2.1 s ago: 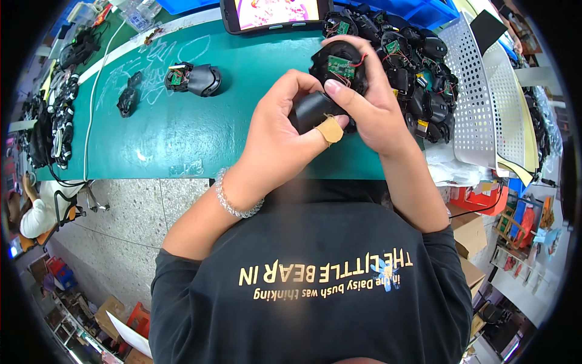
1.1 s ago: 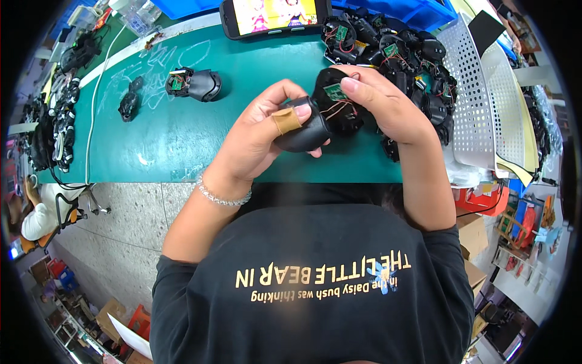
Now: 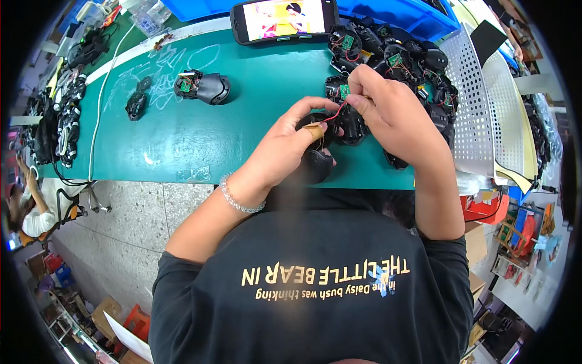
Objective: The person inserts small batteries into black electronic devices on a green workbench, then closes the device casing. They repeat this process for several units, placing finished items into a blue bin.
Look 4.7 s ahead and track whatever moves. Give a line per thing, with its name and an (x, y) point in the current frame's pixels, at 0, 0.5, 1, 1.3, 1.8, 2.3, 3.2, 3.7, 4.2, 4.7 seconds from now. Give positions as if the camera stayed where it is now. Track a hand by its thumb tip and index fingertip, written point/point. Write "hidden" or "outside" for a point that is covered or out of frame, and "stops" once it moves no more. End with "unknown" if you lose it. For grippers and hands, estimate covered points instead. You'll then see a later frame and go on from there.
black device with open casing and green circuit board: (318, 144) (335, 183) (338, 180) (343, 167) (351, 161) (354, 161) (346, 164) (342, 160) (341, 162) (354, 163)
small silver battery with yellow tape: (355, 98) (346, 137) (332, 136) (341, 119) (345, 116) (350, 115) (341, 119) (338, 115) (339, 115) (351, 118)
left hand: (325, 123)/(337, 112) (340, 158)/(357, 159) (338, 136)/(348, 159) (344, 117)/(354, 142) (350, 115)/(367, 142) (356, 120)/(370, 145) (346, 118)/(360, 143) (340, 116)/(353, 140) (343, 115)/(355, 140) (356, 118)/(369, 144)
right hand: (354, 98)/(362, 91) (349, 147)/(336, 132) (403, 123)/(403, 99) (493, 124)/(493, 114) (484, 126)/(483, 126) (476, 129)/(479, 128) (473, 121)/(480, 116) (480, 122)/(480, 117) (486, 104)/(483, 99) (526, 90)/(525, 82)

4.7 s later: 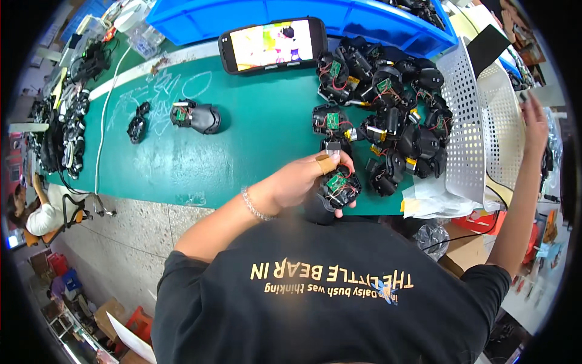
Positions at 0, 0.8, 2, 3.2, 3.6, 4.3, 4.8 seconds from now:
black device with open casing and green circuit board: (336, 192) (327, 215) (325, 220) (329, 229) (330, 232) (325, 223) (322, 217)
small silver battery with yellow tape: (333, 147) (322, 173) (320, 187) (327, 208) (327, 214) (333, 215) (335, 199)
small black foam strip: (524, 97) (337, 181) (335, 185) (331, 204) (331, 210) (332, 210) (339, 196)
left hand: (337, 149)/(351, 173) (328, 185)/(342, 172) (323, 204)/(334, 195) (330, 217)/(344, 207) (333, 220)/(338, 219) (319, 220)/(335, 210) (323, 216)/(332, 201)
right hand: (525, 100)/(524, 90) (333, 183)/(337, 173) (324, 191)/(345, 169) (324, 224)/(328, 199) (323, 227)/(323, 205) (327, 228)/(333, 203) (341, 208)/(343, 194)

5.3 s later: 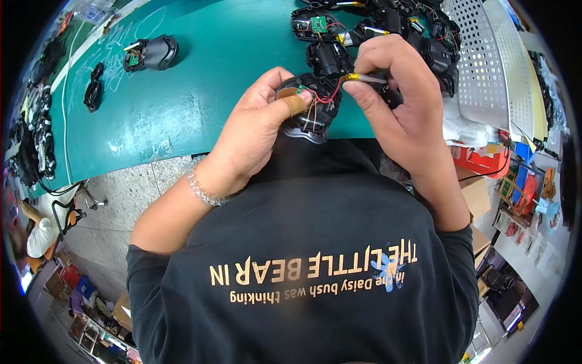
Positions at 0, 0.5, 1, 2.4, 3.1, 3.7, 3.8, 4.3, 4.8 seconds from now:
black device with open casing and green circuit board: (309, 109) (295, 97) (292, 100) (277, 57) (274, 50) (277, 56) (278, 57) (271, 50) (269, 53)
small silver battery with yellow tape: (366, 79) (369, 69) (332, 49) (297, 10) (281, 3) (276, 9) (275, 11) (270, 17) (268, 18)
left hand: (306, 88)/(304, 87) (297, 87)/(283, 87) (297, 87)/(284, 89) (277, 42)/(264, 42) (267, 39)/(258, 37) (276, 33)/(265, 37) (276, 35)/(265, 37) (267, 26)/(257, 31) (272, 27)/(258, 34)
right hand: (352, 82)/(362, 64) (351, 75)/(359, 61) (323, 73)/(298, 61) (271, 24)/(289, 0) (290, 26)/(264, 17) (266, 17)/(276, 10) (263, 14)/(272, 2) (275, 22)/(286, 14) (272, 24)/(279, 12)

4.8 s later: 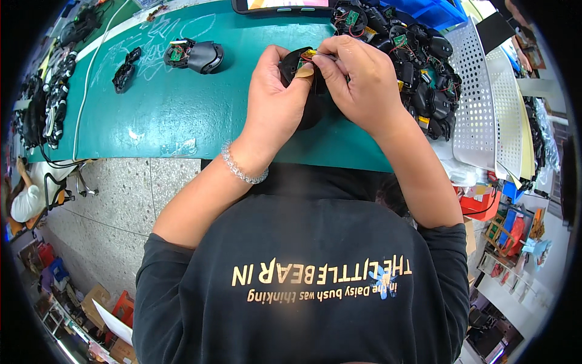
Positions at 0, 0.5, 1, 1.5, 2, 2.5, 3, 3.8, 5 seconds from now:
black device with open casing and green circuit board: (306, 84) (307, 84) (305, 95) (297, 107) (297, 105) (307, 111) (304, 135) (289, 112) (190, 87)
small silver battery with yellow tape: (315, 55) (315, 56) (314, 60) (311, 61) (312, 57) (329, 67) (315, 97) (281, 99) hidden
left hand: (313, 62)/(299, 65) (313, 64)/(303, 65) (307, 75)/(307, 65) (304, 75)/(315, 68) (305, 70)/(317, 64) (312, 80)/(319, 57) (305, 113)/(305, 105) (273, 110)/(272, 86) (168, 61)/(152, 45)
right hand: (317, 60)/(325, 52) (317, 62)/(325, 54) (326, 62)/(329, 59) (322, 61)/(326, 60) (328, 57)/(329, 55) (344, 80)/(356, 63) (329, 107)/(344, 106) (283, 102)/(289, 83) (495, 74)/(506, 63)

